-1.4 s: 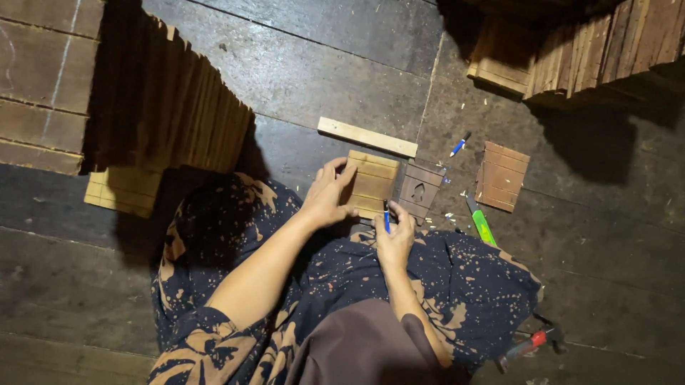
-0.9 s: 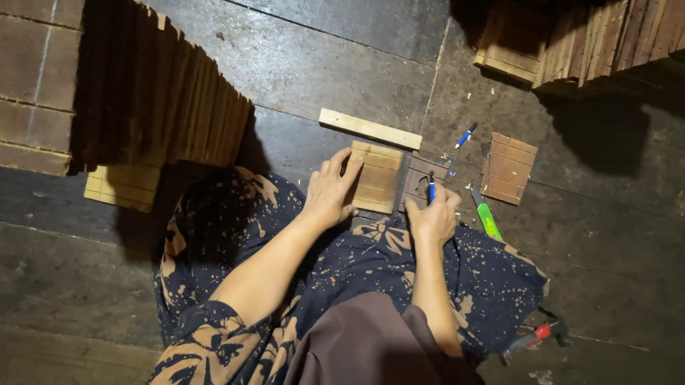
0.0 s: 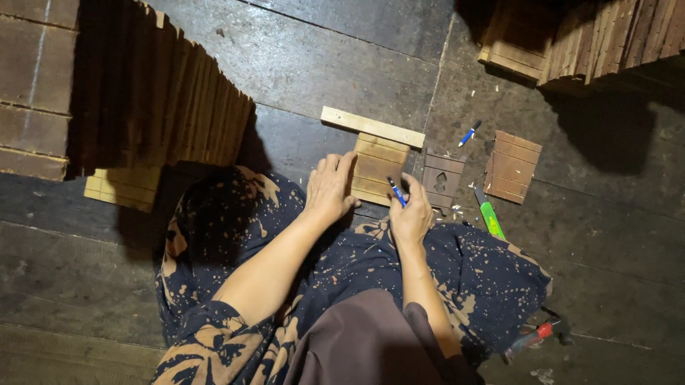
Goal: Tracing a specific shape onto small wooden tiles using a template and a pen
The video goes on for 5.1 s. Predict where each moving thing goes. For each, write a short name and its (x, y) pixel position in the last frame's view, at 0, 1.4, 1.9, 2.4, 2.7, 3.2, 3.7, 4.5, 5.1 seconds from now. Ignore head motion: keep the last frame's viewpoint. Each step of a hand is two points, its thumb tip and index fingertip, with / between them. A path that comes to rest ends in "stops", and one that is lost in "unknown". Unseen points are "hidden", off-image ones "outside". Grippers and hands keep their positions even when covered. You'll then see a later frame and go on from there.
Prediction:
blue pen with black end: (397, 192) (388, 201) (388, 225) (420, 199) (450, 183) (412, 189) (399, 192) (394, 190) (447, 204)
light grooved wooden tile: (378, 170) (367, 177) (368, 173) (372, 162) (376, 169) (361, 167) (374, 144) (386, 145) (386, 145)
dark brown template with cutout: (442, 181) (442, 181) (442, 181) (442, 181) (440, 177) (394, 180) (379, 172) stops
left hand: (357, 205)/(354, 155) (345, 178)/(345, 157) (349, 181)/(341, 162) (355, 202)/(358, 156) (358, 205)/(358, 158) (354, 176)/(355, 155) (361, 196)/(361, 154) (356, 202)/(360, 159) (364, 179)/(368, 155)
right hand: (398, 196)/(403, 176) (386, 221)/(390, 185) (369, 220)/(385, 205) (401, 202)/(427, 191) (418, 197)/(453, 185) (379, 204)/(414, 185) (373, 208)/(401, 183) (375, 199)/(399, 178) (460, 189)/(441, 187)

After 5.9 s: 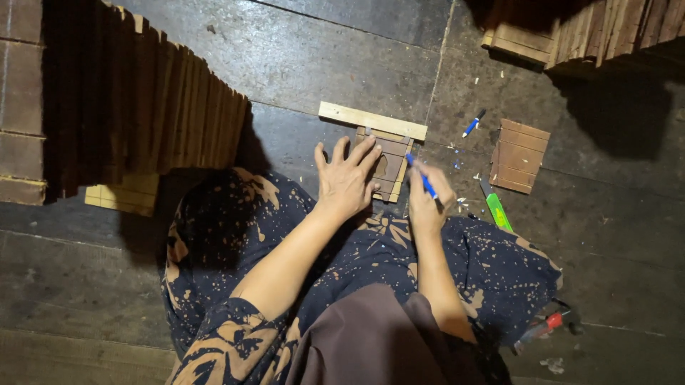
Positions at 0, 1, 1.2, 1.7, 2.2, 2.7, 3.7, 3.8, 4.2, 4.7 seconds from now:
blue pen with black end: (425, 181) (421, 214) (409, 236) (371, 218) (349, 194) hidden hidden (344, 237) (439, 210) (419, 157)
left hand: (374, 186)/(378, 151) (375, 185)/(378, 150) (374, 185)/(377, 150) (375, 139)/(376, 138) (377, 114)/(387, 89) (378, 120)/(389, 90) (378, 120)/(389, 93) (376, 122)/(389, 93) (369, 145)/(368, 132) (365, 189)/(368, 151)
right hand: (413, 170)/(412, 165) (404, 209)/(402, 202) (394, 225)/(393, 219) (360, 194)/(359, 189) (361, 167)/(363, 177) (359, 155)/(358, 154) (358, 183)/(355, 180) (350, 211)/(349, 204) (423, 201)/(424, 196) (402, 147)/(406, 138)

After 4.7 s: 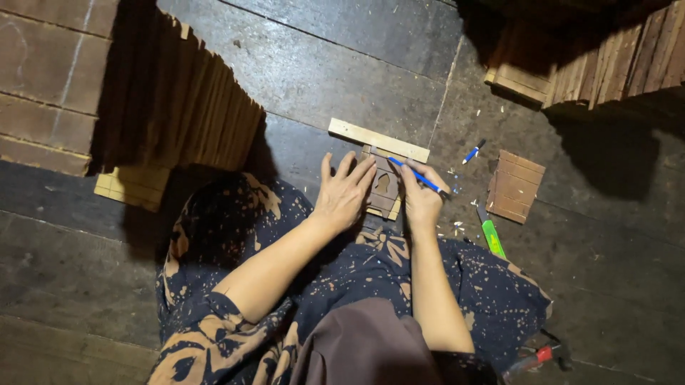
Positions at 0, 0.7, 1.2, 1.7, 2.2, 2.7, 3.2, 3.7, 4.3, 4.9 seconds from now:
blue pen with black end: (421, 178) (414, 158) (428, 140) (424, 171) (420, 204) (398, 204) (400, 205) (405, 209) (410, 191) (382, 210)
right hand: (405, 166)/(410, 159) (394, 153)/(395, 147) (405, 150)/(408, 146) (410, 162)/(405, 158) (407, 190)/(411, 189) (389, 191)/(389, 188) (392, 190)/(390, 187) (388, 197)/(388, 195) (392, 194)/(392, 189) (382, 196)/(379, 189)

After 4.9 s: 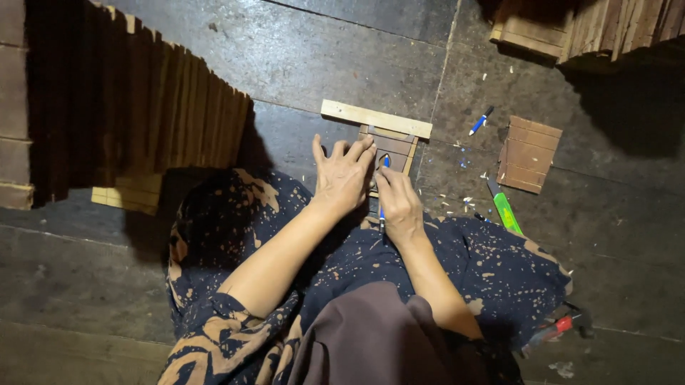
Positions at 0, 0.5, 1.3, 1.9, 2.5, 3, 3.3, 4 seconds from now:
blue pen with black end: (383, 196) (373, 182) (383, 175) (389, 153) (396, 130) (402, 139) (412, 208) (376, 241)
dark brown template with cutout: (386, 160) (386, 158) (385, 161) (392, 145) (381, 164) stops
left hand: (368, 187)/(371, 149) (365, 171)/(371, 151) (359, 168)/(370, 148) (360, 182)/(367, 156) (369, 183)/(371, 149) stops
right hand: (381, 181)/(378, 174) (372, 171)/(371, 171) (369, 182)/(366, 190) (365, 168)/(369, 170) (384, 151)/(387, 154) (384, 155)/(386, 151) (395, 194)/(393, 195) (364, 222)/(357, 219)

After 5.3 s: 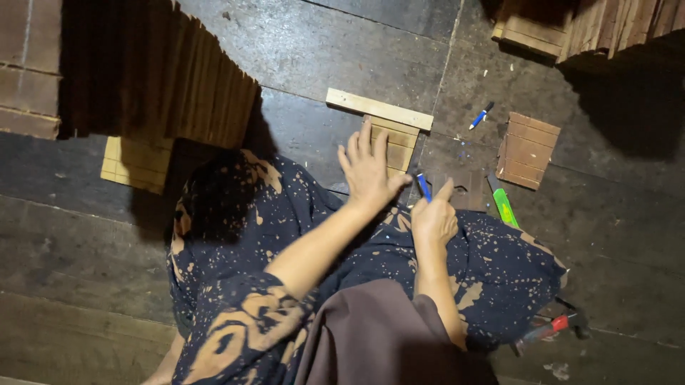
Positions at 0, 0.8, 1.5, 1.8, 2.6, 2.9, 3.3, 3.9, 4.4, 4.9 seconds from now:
blue pen with black end: (425, 188) (420, 179) (421, 179) (421, 179) (377, 155) (269, 99) (253, 96) (252, 99) (254, 95) (228, 84)
light grooved wooden tile: (391, 148) (332, 176) (68, 194) (96, 159) hidden hidden hidden hidden hidden hidden
tall stack of brown-topped tiles: (120, 73) (120, 73) (120, 73) (120, 73) (120, 73) (118, 66) (107, 85) (107, 110) (114, 114) (43, 80)
left hand: (409, 181)/(386, 134) (377, 185)/(358, 123) (152, 213)/(71, 156) (161, 183)/(103, 125) (169, 167)/(85, 131) (180, 154)/(108, 127) (164, 153)/(139, 141) (179, 184)/(156, 176) (184, 198)/(161, 193) (178, 171)/(154, 172)
right hand: (427, 201)/(452, 181) (415, 188)/(436, 169) (415, 188)/(435, 169) (416, 188)/(435, 170) (365, 151)/(365, 140) (248, 107)/(254, 101) (231, 110)/(235, 120) (237, 112)/(245, 117) (228, 112)/(239, 115) (211, 101)/(218, 104)

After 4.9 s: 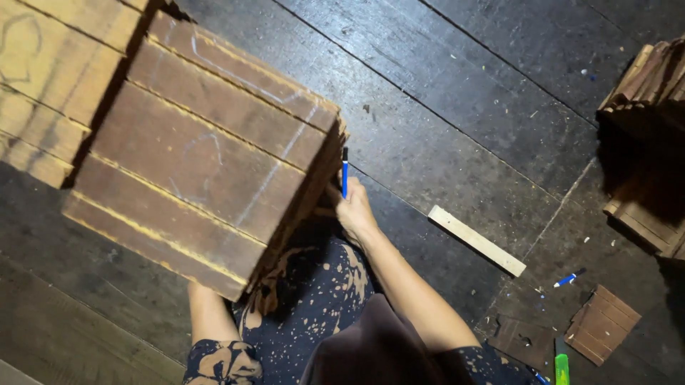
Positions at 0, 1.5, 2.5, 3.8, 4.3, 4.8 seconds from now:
blue pen with black end: (345, 174) (490, 312) (486, 306) (476, 293) (478, 291) (678, 233)
light grooved wooden tile: hidden (327, 220) (325, 213) (336, 204) (347, 207) (358, 209)
small pile of yellow tiles: hidden (333, 224) (336, 224) hidden hidden (378, 225)
tall stack of brown-topped tiles: (209, 158) (177, 97) stops
left hand: (261, 230)/(237, 220) (347, 219)/(312, 169) (271, 214)/(301, 201) (355, 203)/(350, 170) (357, 184)/(349, 165) (464, 304)/(470, 262)
right hand: (324, 186)/(327, 187) (471, 304)/(468, 291) (470, 299)/(468, 285) (467, 289)/(465, 277) (470, 287)/(465, 278) (618, 220)/(677, 233)

